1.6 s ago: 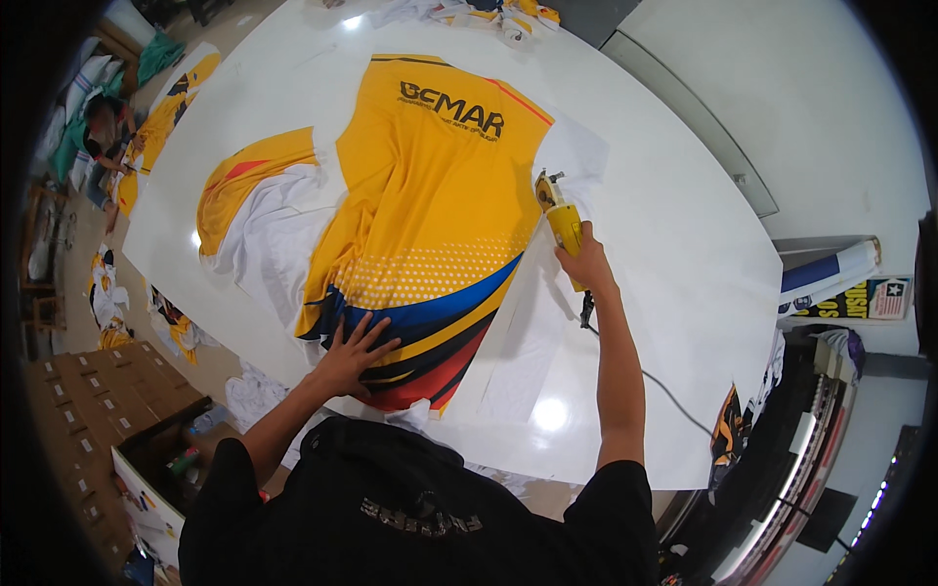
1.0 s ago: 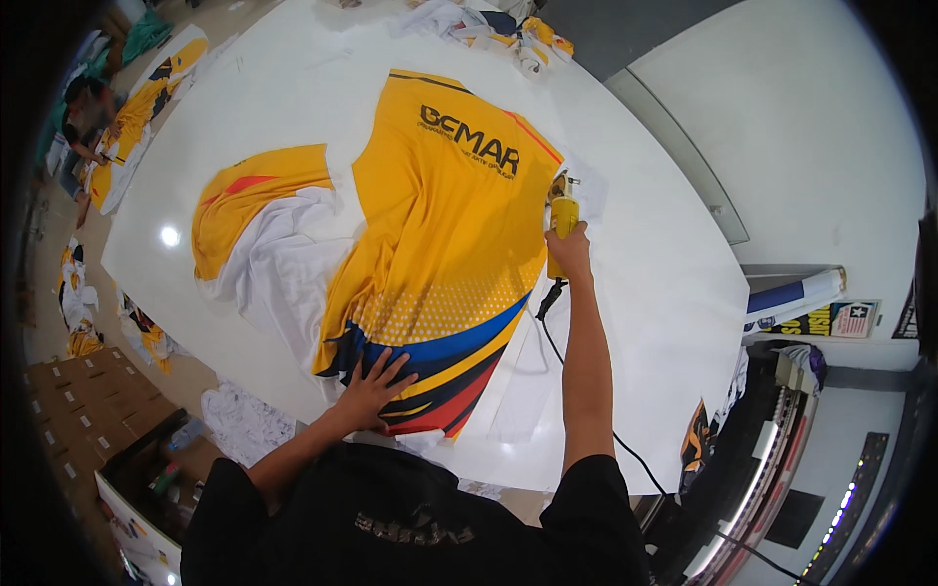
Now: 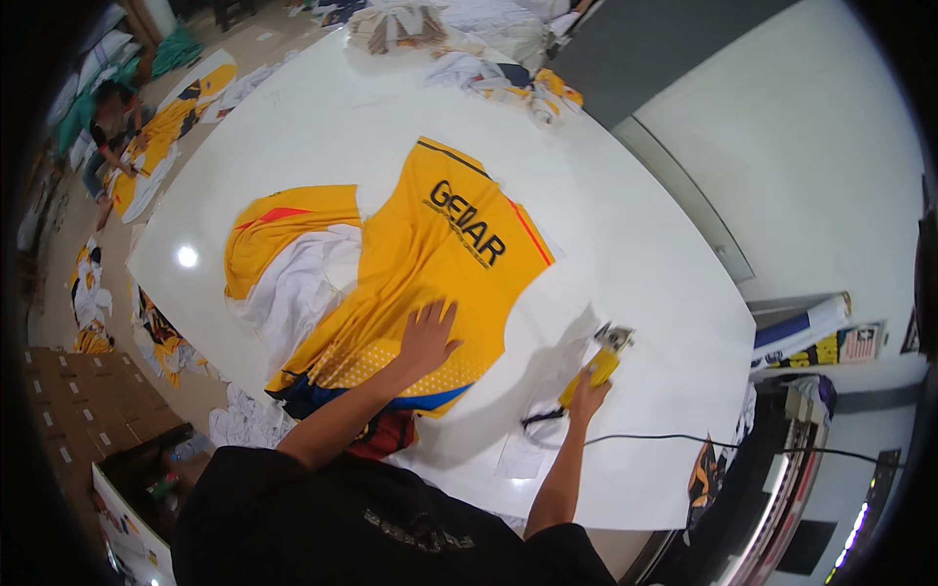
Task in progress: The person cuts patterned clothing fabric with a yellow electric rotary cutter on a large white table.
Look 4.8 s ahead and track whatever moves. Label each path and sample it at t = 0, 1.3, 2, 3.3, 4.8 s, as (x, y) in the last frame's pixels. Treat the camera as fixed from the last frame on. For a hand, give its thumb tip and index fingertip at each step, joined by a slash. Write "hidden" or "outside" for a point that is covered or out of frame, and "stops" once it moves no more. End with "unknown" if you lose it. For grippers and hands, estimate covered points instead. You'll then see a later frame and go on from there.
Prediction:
yellow electric rotary cutter: (601, 363) (496, 465) (519, 394) (508, 398) (523, 381)
yellow GEMAR jersey panel: (418, 293) (388, 338) (398, 336) (394, 350) (397, 350)
left hand: (452, 350)/(447, 311) (408, 424)/(429, 366) (409, 425)/(432, 367) (385, 436)/(415, 379) (361, 433)/(402, 384)
right hand: (585, 368)/(600, 373) (481, 485)/(506, 475) (505, 417)/(529, 408) (495, 420)/(519, 409) (510, 402)/(533, 392)

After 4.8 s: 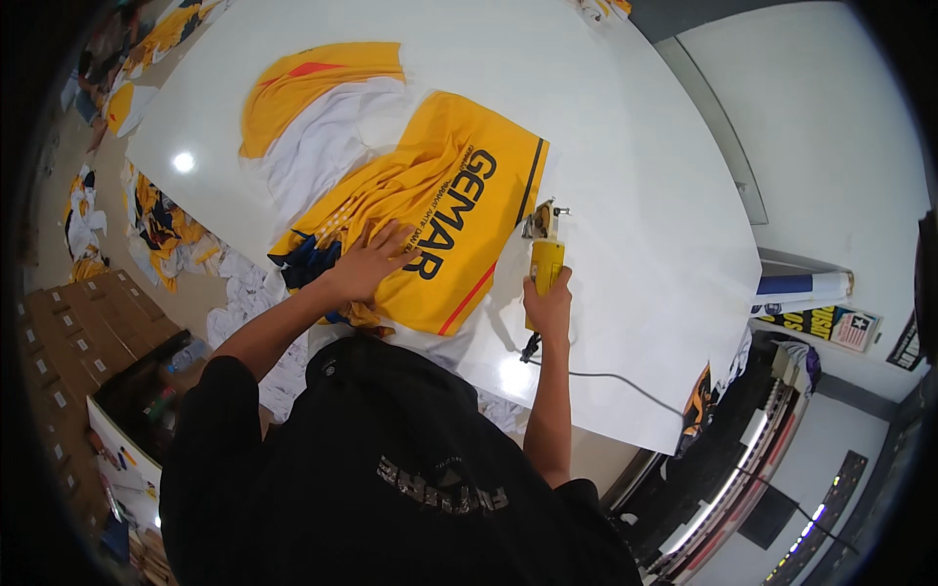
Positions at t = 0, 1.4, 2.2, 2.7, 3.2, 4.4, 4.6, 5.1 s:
yellow electric rotary cutter: (545, 259) (558, 295) (513, 377) (497, 391) (486, 394) (494, 358) (498, 353) (505, 345)
yellow GEMAR jersey panel: (415, 217) (289, 353) hidden hidden hidden hidden hidden hidden
yellow sleeve piece with red stripe: (311, 81) (311, 81) (299, 105) (404, 313) (483, 202) (511, 201) hidden hidden
left hand: (369, 309)/(418, 254) (228, 369)/(223, 355) (358, 116)/(328, 91) (447, 248)/(467, 215) (480, 183)/(496, 145) (428, 198)/(479, 153) unknown
right hand: (530, 280)/(554, 273) (543, 305)/(562, 299) (496, 384)/(513, 385) (475, 390)/(490, 399) (465, 388)/(483, 397) (469, 365)/(493, 374) (473, 363)/(496, 372) (479, 352)/(502, 364)

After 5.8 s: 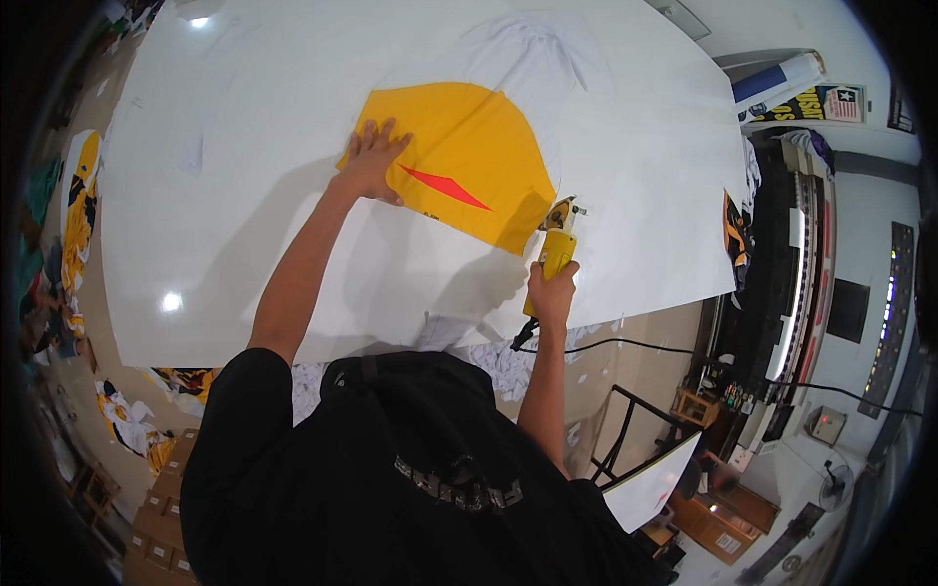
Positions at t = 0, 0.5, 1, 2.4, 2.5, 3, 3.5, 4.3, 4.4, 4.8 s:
yellow electric rotary cutter: (557, 248) (578, 223) (548, 324) (502, 320) (501, 317) (500, 316) (495, 285) (499, 198) (498, 188) (488, 156)
yellow sleeve piece with red stripe: hidden (455, 160) (414, 200) hidden hidden (384, 207) stops
right hand: (538, 264)/(561, 267) (558, 240)/(584, 240) (536, 349)/(561, 332) (495, 348)/(519, 325) (493, 346)/(516, 327) (490, 345)/(515, 323) (483, 314)/(508, 299) (497, 229)/(518, 205) (498, 220)/(518, 194) (498, 186)/(508, 157)

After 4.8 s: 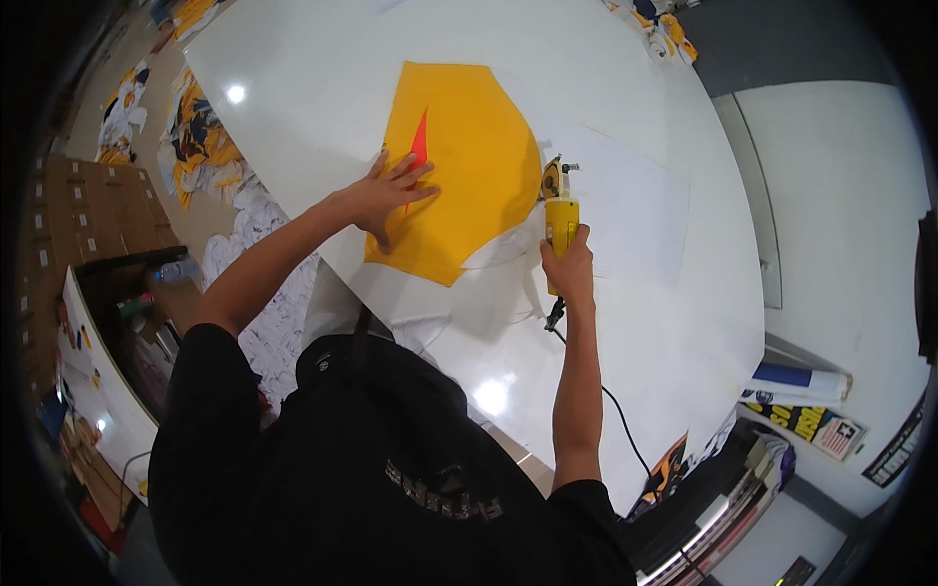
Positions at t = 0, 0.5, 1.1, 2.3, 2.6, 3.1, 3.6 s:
yellow electric rotary cutter: (561, 217) (565, 167) (547, 124) (500, 136) (437, 209) (401, 192) (406, 195)
yellow sleeve piece with red stripe: (459, 167) (457, 166) (454, 163) (305, 77) (312, 82) stops
left hand: (378, 252)/(433, 192) (379, 253)/(435, 190) (381, 255)/(436, 193) (330, 118)/(345, 77) (337, 134)/(352, 87) (345, 134)/(357, 87) (346, 135)/(359, 88)
right hand: (547, 244)/(573, 233) (560, 195)/(581, 179) (548, 153)/(565, 132) (482, 160)/(515, 149) (415, 236)/(455, 219) (375, 215)/(414, 202) (378, 213)/(422, 202)

